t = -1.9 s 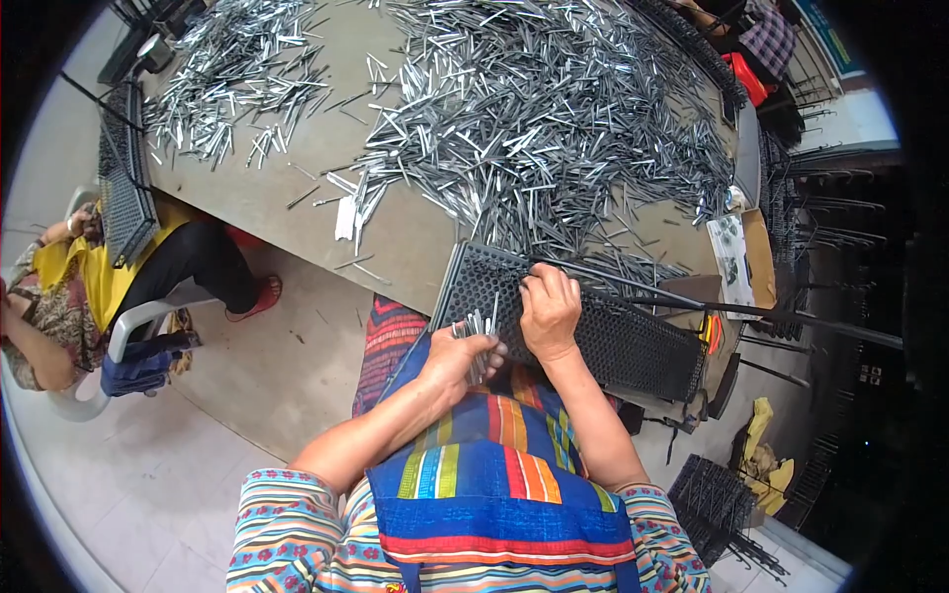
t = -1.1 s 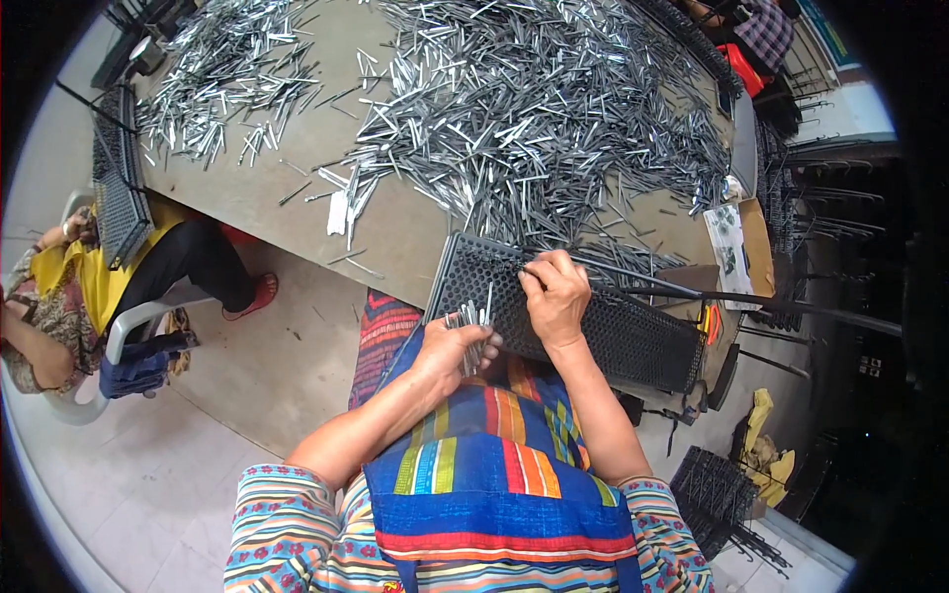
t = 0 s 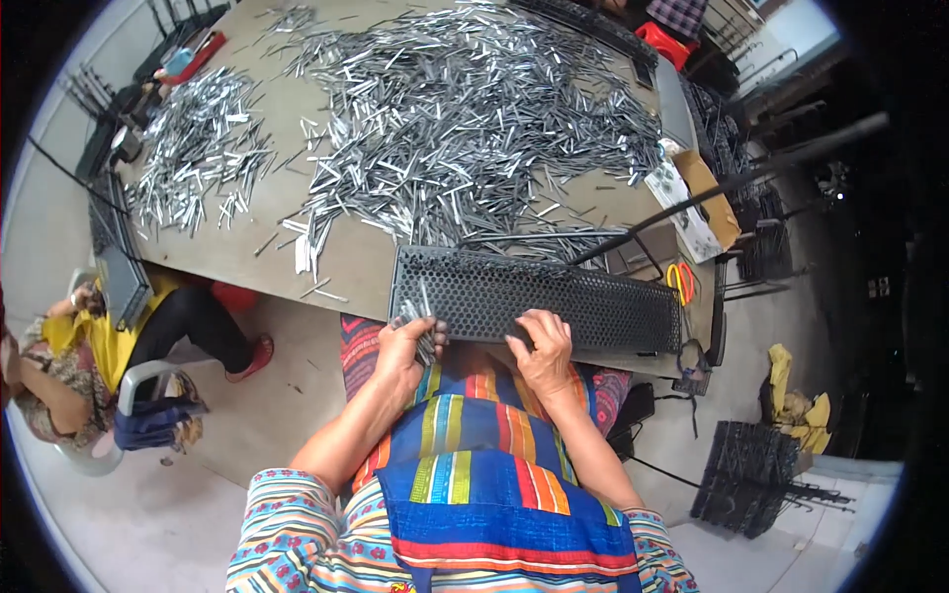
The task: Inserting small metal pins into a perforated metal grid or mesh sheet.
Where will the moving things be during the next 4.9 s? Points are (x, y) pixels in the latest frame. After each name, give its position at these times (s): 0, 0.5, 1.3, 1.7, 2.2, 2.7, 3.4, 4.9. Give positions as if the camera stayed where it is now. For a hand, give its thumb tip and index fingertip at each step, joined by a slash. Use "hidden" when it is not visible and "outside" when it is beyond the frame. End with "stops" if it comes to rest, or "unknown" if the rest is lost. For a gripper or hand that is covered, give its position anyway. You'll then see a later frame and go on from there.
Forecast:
bundle of small metal pins: (418, 323) (368, 313) (417, 345) (463, 346) (470, 348) (462, 335) stops
left hand: (430, 320)/(431, 318) (377, 304)/(373, 307) (425, 343)/(424, 340) (479, 350)/(481, 345) (483, 355)/(485, 349) (477, 343)/(474, 335) (474, 341)/(474, 334) (470, 338)/(468, 332)
right hand: (512, 338)/(521, 323) (508, 340)/(518, 327) (498, 335)/(500, 325) (486, 340)/(486, 340) (493, 326)/(492, 326) (496, 285)/(497, 279) (486, 285)/(487, 280) (484, 286)/(485, 281)

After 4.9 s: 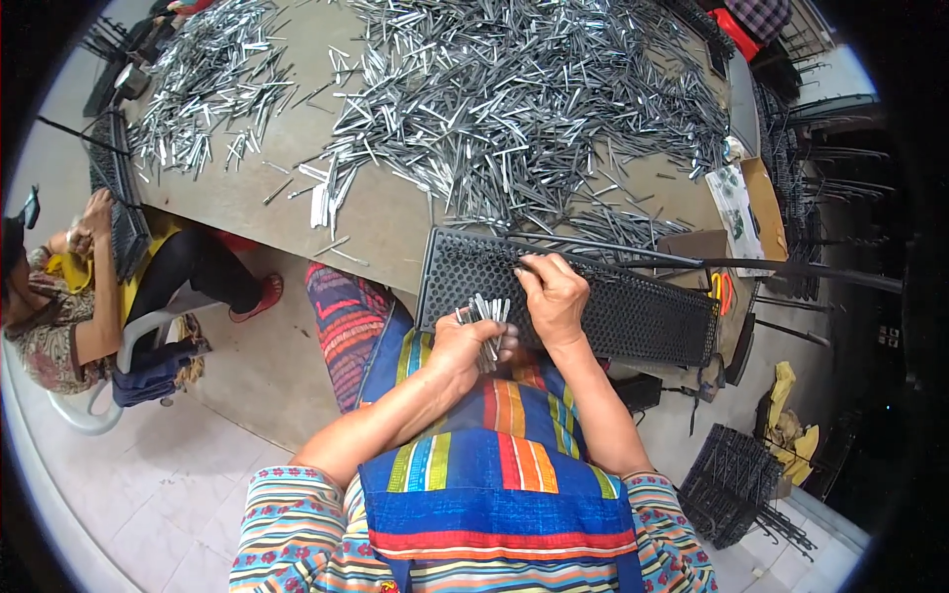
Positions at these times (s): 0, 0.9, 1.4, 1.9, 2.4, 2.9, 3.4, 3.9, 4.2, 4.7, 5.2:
bundle of small metal pins: (486, 316) (495, 314) (492, 324) (488, 346) (488, 323) (495, 327) (489, 330) (469, 337) (465, 355) (440, 356) (401, 284)
left hand: (501, 325)/(500, 317) (512, 324)/(509, 316) (514, 336)/(515, 329) (511, 366)/(511, 357) (514, 336)/(514, 327) (509, 342)/(511, 335) (511, 342)/(514, 335) (490, 347)/(491, 340) (480, 372)/(487, 360) (458, 371)/(463, 358) (418, 280)/(416, 284)
right hand: (526, 270)/(529, 265) (538, 280)/(543, 272) (566, 281)/(568, 281) (554, 275)/(557, 268) (541, 307)/(542, 304) (567, 273)/(570, 268) (514, 324)/(517, 326) (505, 307)/(505, 306) (486, 268)/(486, 262) (476, 259)/(477, 250) (463, 272)/(461, 264)

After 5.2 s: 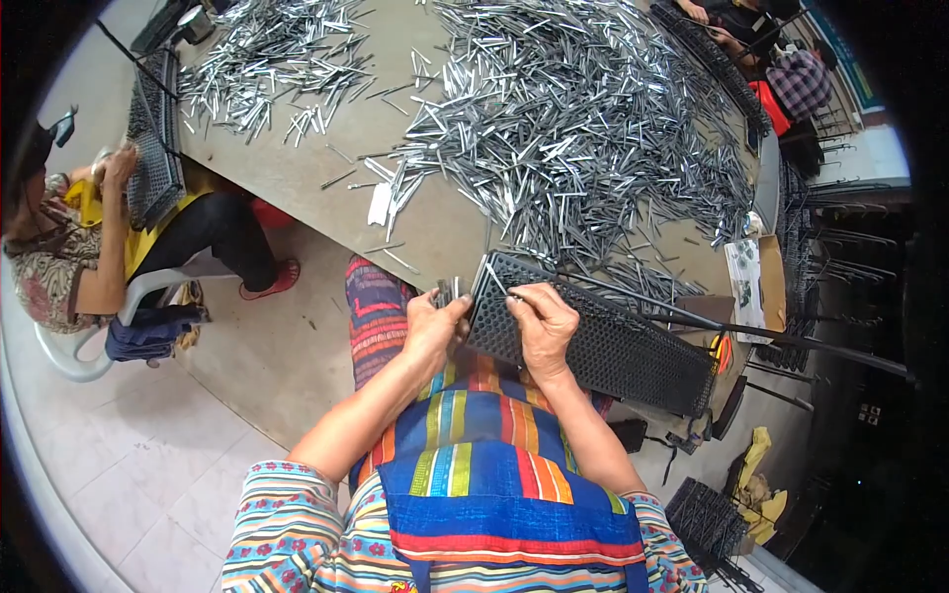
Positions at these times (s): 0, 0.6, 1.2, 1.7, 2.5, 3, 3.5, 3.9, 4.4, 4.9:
bundle of small metal pins: (449, 298) (454, 291) (460, 347) (468, 348) (468, 333) (465, 331) (476, 330) (480, 327) stops
left hand: (467, 298)/(464, 301) (474, 287)/(471, 292) (473, 355)/(476, 351) (484, 358)/(483, 351) (486, 340)/(485, 336) (482, 337)/(481, 333) (491, 342)/(490, 334) (493, 338)/(493, 329) stops
right hand: (517, 300)/(517, 291) (486, 313)/(488, 305) (519, 288)/(520, 280) (512, 292)/(513, 283) (507, 285)/(507, 278) (510, 284)/(512, 278) (527, 291)/(531, 286) (519, 286)/(524, 282) (539, 297)/(541, 292) (521, 298)/(524, 287)

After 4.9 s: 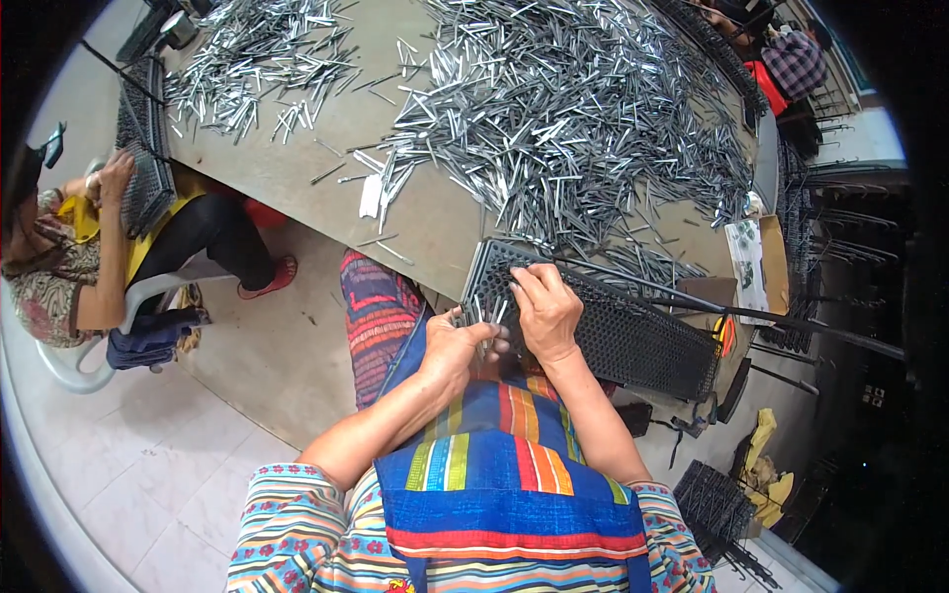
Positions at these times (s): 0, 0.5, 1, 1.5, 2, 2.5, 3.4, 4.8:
bundle of small metal pins: (482, 319) (477, 325) (491, 365) (482, 347) (492, 330) (498, 328) (496, 329) (503, 326)
left hand: (495, 327)/(490, 316) (501, 333)/(500, 322) (502, 381)/(508, 372) (499, 356)/(501, 348) (511, 339)/(513, 330) (513, 337)/(514, 328) (515, 339)/(520, 335) (520, 333)/(520, 326)
right hand: (518, 286)/(520, 275) (504, 315)/(504, 311) (542, 284)/(545, 278) (532, 287)/(535, 280) (525, 312)/(524, 307) (549, 280)/(554, 273) (558, 305)/(561, 303) (546, 295)/(552, 287)

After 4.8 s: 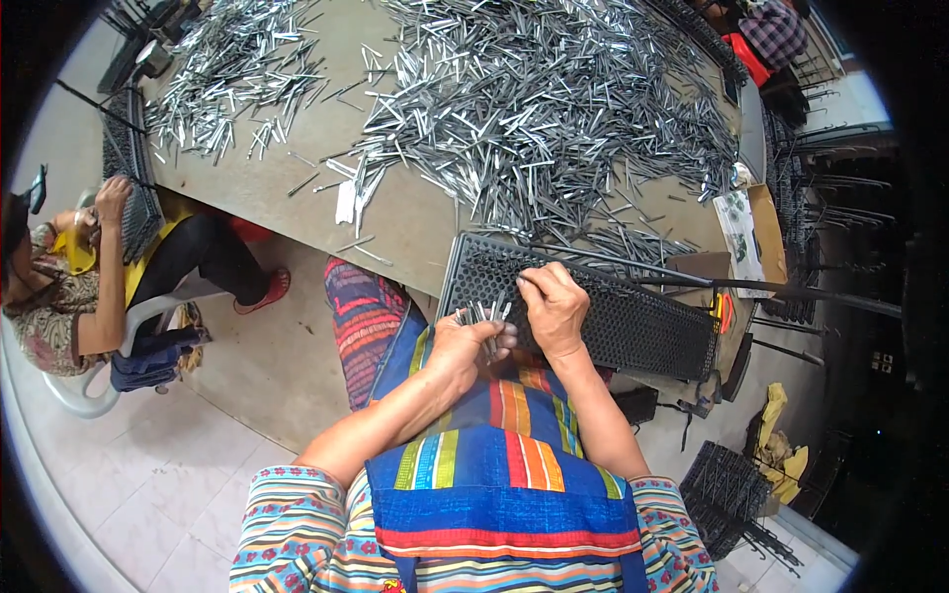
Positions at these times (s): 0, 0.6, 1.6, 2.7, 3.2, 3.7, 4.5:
bundle of small metal pins: (483, 319) (495, 331) (495, 340) (511, 326) (511, 327) (511, 330) (510, 334)
left hand: (501, 324)/(501, 317) (510, 336)/(513, 330) (510, 348)/(513, 340) (525, 336)/(525, 326) (532, 339)/(535, 331) (524, 343)/(527, 335) (522, 347)/(523, 334)
right hand: (524, 284)/(529, 275) (522, 311)/(521, 312) (551, 287)/(555, 279) (560, 287)/(564, 281) (533, 324)/(533, 326) (580, 287)/(584, 284) (572, 290)/(576, 284)

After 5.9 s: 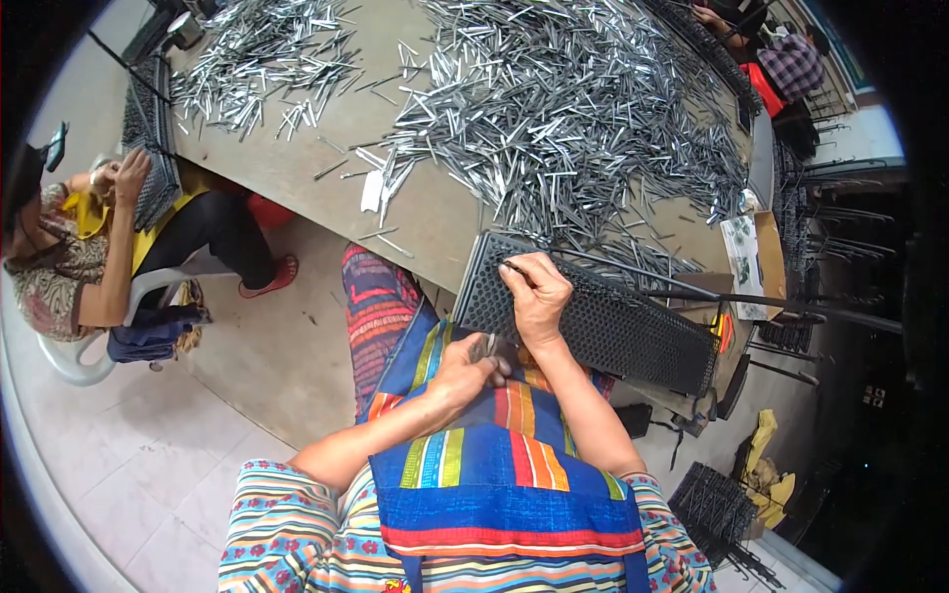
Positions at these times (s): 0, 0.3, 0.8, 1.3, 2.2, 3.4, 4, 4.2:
bundle of small metal pins: (488, 350) (475, 345) (464, 338) (463, 326) (470, 341) (482, 330) (486, 347) (484, 342)
left hand: (495, 363)/(505, 351) (488, 356)/(492, 345) (482, 343)/(481, 333) (486, 328)/(487, 321) (487, 349)/(489, 340) (499, 340)/(501, 332) (498, 361)/(503, 351) (500, 352)/(500, 344)
right hand: (508, 268)/(510, 263) (506, 268)/(509, 261) (504, 270)/(505, 264) (498, 305)/(497, 304) (519, 276)/(522, 269) (532, 293)/(531, 290) (540, 280)/(542, 273) (535, 282)/(537, 274)

